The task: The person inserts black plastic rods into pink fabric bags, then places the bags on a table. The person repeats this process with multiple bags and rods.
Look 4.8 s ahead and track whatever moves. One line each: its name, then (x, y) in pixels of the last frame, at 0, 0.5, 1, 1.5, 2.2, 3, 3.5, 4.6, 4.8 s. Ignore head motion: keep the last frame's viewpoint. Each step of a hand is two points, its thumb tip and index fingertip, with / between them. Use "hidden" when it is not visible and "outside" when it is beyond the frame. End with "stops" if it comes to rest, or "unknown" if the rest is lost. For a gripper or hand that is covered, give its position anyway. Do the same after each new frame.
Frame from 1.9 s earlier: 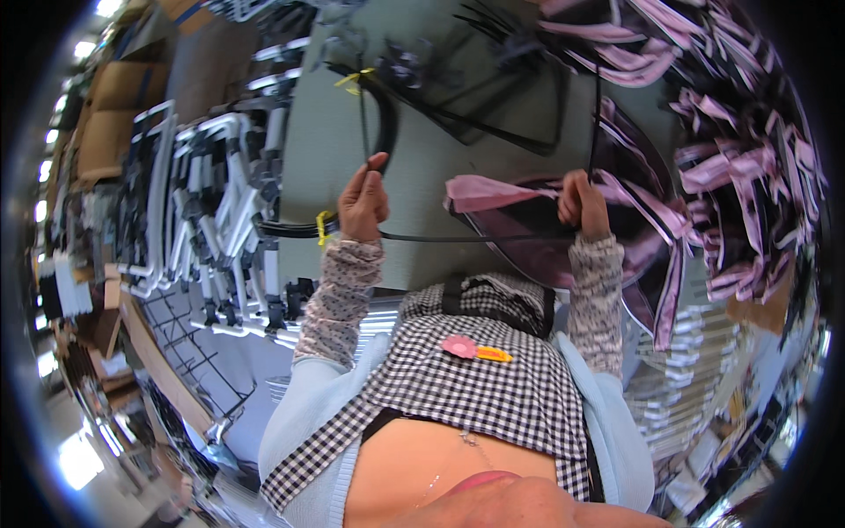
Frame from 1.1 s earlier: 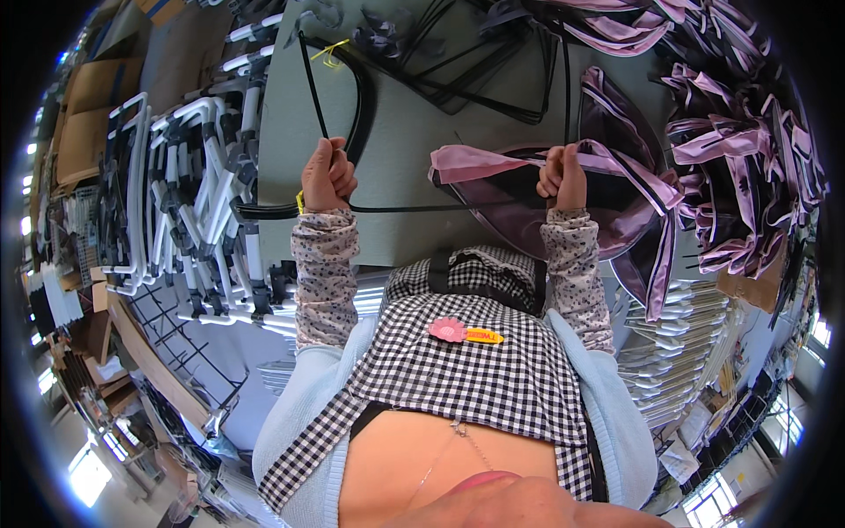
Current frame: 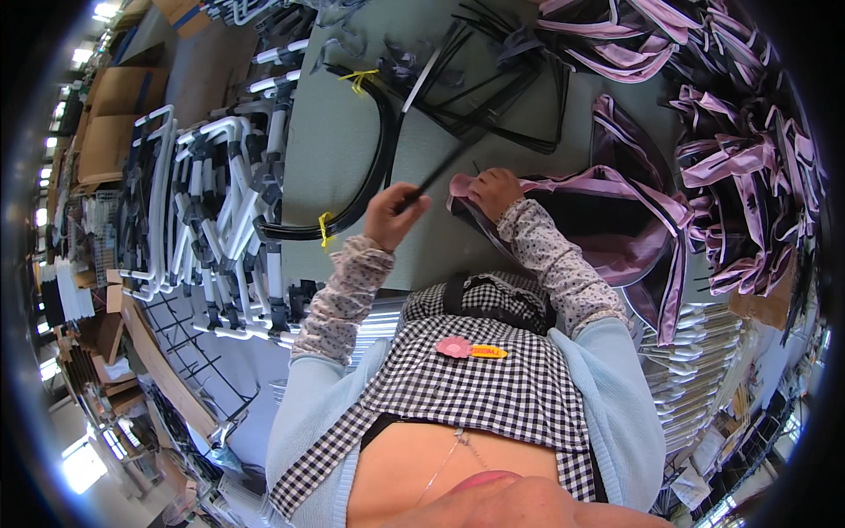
pink and black fabric bag: (581, 220) (585, 229) (540, 228) (553, 233) (542, 236) (520, 238) (524, 253) (578, 309) (588, 231)
black U-shaped plastic rod: (393, 145) (399, 162) (406, 144) (400, 150) (328, 188) (457, 254) (497, 236) hidden hidden
left hand: (421, 201)/(416, 195) (468, 212)/(465, 198) (436, 191)/(437, 187) (457, 186)/(460, 184) (392, 273)/(376, 274) (429, 277)/(423, 291) (446, 233)/(425, 237) (562, 359)/(617, 156) (484, 193)/(527, 148)
right hand: (471, 201)/(472, 189) (488, 217)/(488, 206) (529, 198)/(532, 195) (488, 229)/(498, 213) (548, 238)/(547, 224) (525, 235)/(534, 231) (544, 256)/(567, 250) (499, 242)/(505, 206) (461, 211)/(446, 183)

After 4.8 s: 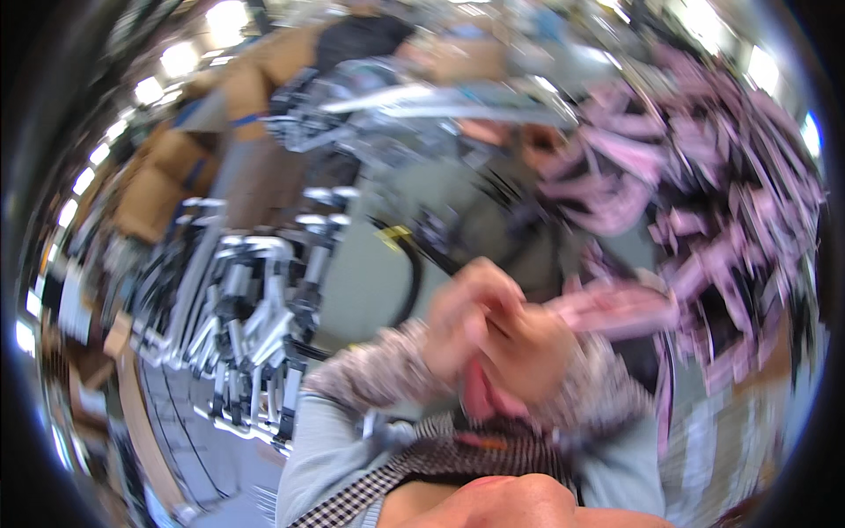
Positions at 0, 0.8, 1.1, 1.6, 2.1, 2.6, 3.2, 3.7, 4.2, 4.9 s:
pink and black fabric bag: (554, 341) (523, 354) (500, 370) (503, 353) (525, 364) (530, 354) (497, 349) (535, 166) (646, 120) (624, 139)
pink and black fabric bag: (636, 356) (636, 356) (636, 356) (636, 356) (636, 356) (636, 356) (636, 356) (636, 356) (636, 356) (625, 339)
left hand: (496, 323)/(523, 299) (453, 375)/(446, 354) (442, 402)/(441, 373) (434, 341)/(426, 339) (472, 425)/(464, 410) (512, 432)/(525, 404) (491, 415)/(509, 390) (631, 250)/(630, 231) (664, 150)/(668, 121) (596, 382)/(582, 370)
right hand: (479, 343)/(472, 322) (565, 322)/(577, 279) (544, 374)/(559, 335) (501, 391)/(545, 369) (630, 360)/(621, 328) (621, 342)/(628, 329) (556, 356)/(563, 354) (694, 330)/(709, 292) (649, 390)/(664, 381) (637, 372)/(644, 366)

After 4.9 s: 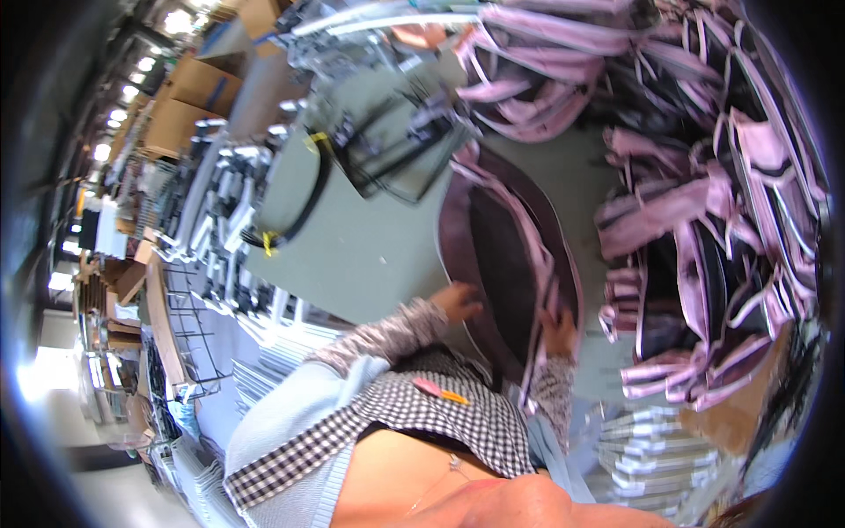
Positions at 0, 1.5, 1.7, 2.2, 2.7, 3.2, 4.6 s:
pink and black fabric bag: (508, 267) (383, 268) (372, 236) (406, 250) (429, 257) (427, 244) (389, 233)
curved black plastic rod: hidden hidden hidden hidden (302, 180) (272, 336) (331, 230)
left hand: (481, 309)/(478, 291) (367, 261)/(365, 230) (348, 215)/(354, 202) (366, 221)/(369, 216) (301, 185)/(300, 179) (237, 318)/(256, 314) (367, 334)/(371, 330)
right hand: (540, 316)/(557, 313) (511, 269)/(524, 272) (661, 313)/(660, 313) (485, 380)/(515, 387) (460, 376)/(469, 369) (449, 333)/(443, 334) (381, 332)/(394, 310)

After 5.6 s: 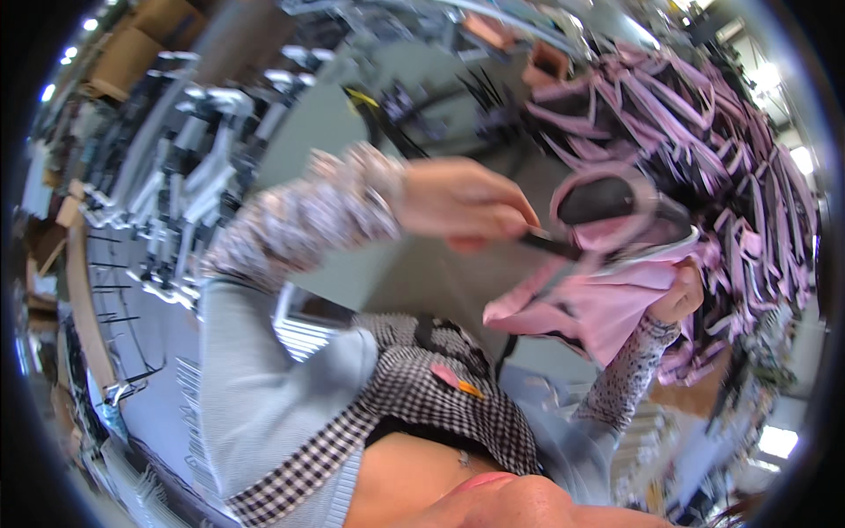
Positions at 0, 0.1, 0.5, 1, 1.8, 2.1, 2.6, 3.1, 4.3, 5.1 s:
pink and black fabric bag: (601, 271) (602, 271) (584, 299) (643, 284) (528, 298) stops
curved black plastic rod: (548, 244) (568, 242) (642, 257) hidden hidden hidden hidden hidden hidden hidden
black U-shaped plastic rod: hidden hidden hidden hidden hidden (446, 179) (494, 192) (510, 326) (488, 317) (397, 218)
left hand: (515, 232)/(516, 236) (539, 223)/(533, 235) (623, 194)/(614, 205) (573, 97)/(574, 117) (467, 237)/(475, 221) (457, 195)/(461, 188) (489, 206)/(485, 205) (492, 305)/(498, 318) (354, 233)/(363, 268) (357, 209)/(346, 227)
right hand: (679, 267)/(664, 265) (694, 275)/(675, 270) (698, 273)/(682, 272) (719, 287)/(709, 279) (528, 332)/(552, 323) (532, 332)/(554, 322) (594, 254)/(571, 236) (626, 219)/(622, 198) (598, 220)/(572, 215) (470, 269)/(475, 249)

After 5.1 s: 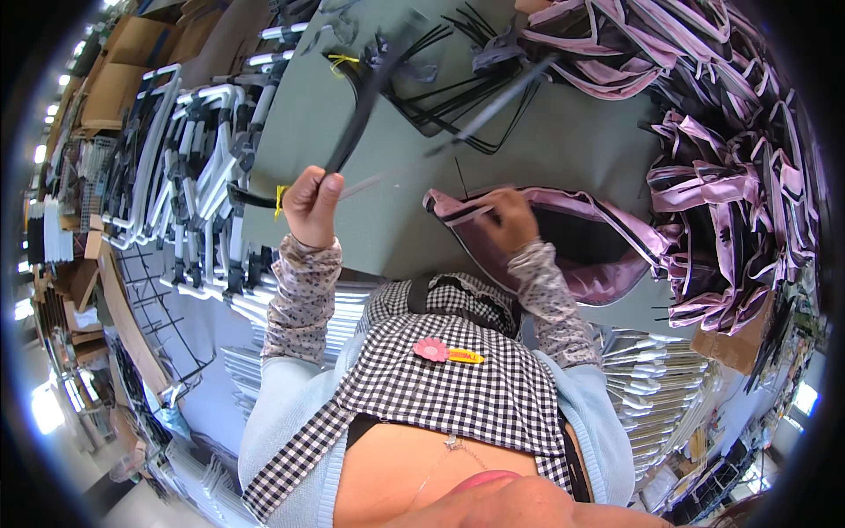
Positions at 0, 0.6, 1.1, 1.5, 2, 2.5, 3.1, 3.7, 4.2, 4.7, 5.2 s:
pink and black fabric bag: (548, 242) (546, 247) (513, 234) (527, 227) (524, 232) (533, 234) (494, 215) (528, 200) (560, 229) (554, 192) (471, 163)
black U-shaped plastic rod: (383, 178) (373, 148) (371, 144) (374, 131) (346, 161) (319, 137) (359, 121) (450, 133) (497, 196) hidden hidden
left hand: (337, 178)/(333, 197) (432, 211)/(430, 198) (417, 186)/(417, 193) (441, 172)/(443, 185) (362, 211)/(357, 209) (349, 214)/(339, 212) (379, 220)/(376, 201) (460, 223)/(427, 224) (493, 150)/(529, 118) (463, 124)/(540, 147) (409, 140)/(406, 159)
right hand: (485, 216)/(486, 195) (458, 214)/(455, 201) (547, 189)/(541, 187) (459, 222)/(460, 203) (505, 213)/(515, 203) (529, 224)/(529, 212) (428, 206)/(435, 196) (519, 226)/(535, 224) (572, 229)/(589, 226) (422, 207)/(417, 188) (428, 236)/(420, 215)

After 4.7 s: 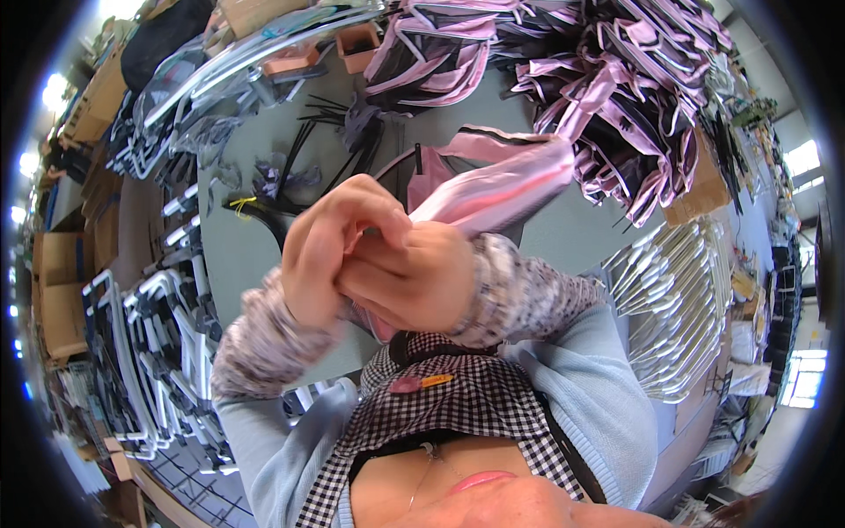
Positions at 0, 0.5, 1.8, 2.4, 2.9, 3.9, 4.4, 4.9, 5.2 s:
pink and black fabric bag: (456, 211) (383, 231) (427, 263) (379, 260) outside (453, 15) (453, 15) (453, 15) hidden
bundle of black U-shaped rods: (330, 152) (330, 152) (330, 152) (330, 152) (330, 152) (330, 152) (332, 157) (361, 180) (441, 199)
left hand: (329, 229)/(400, 199) (319, 248)/(328, 263) (430, 358)/(434, 330) (387, 322)/(391, 297) (509, 37)/outside (439, 176)/(420, 150) (358, 214)/(333, 181) (421, 237)/(413, 222) (487, 276)/(477, 250)
right hand: (356, 293)/(342, 282) (376, 310)/(358, 299) (529, 180)/(521, 169) (464, 244)/(460, 237) (640, 184)/(636, 141) (565, 190)/(554, 184) (526, 254)/(518, 247) (496, 277)/(497, 263) (499, 241)/(501, 226)

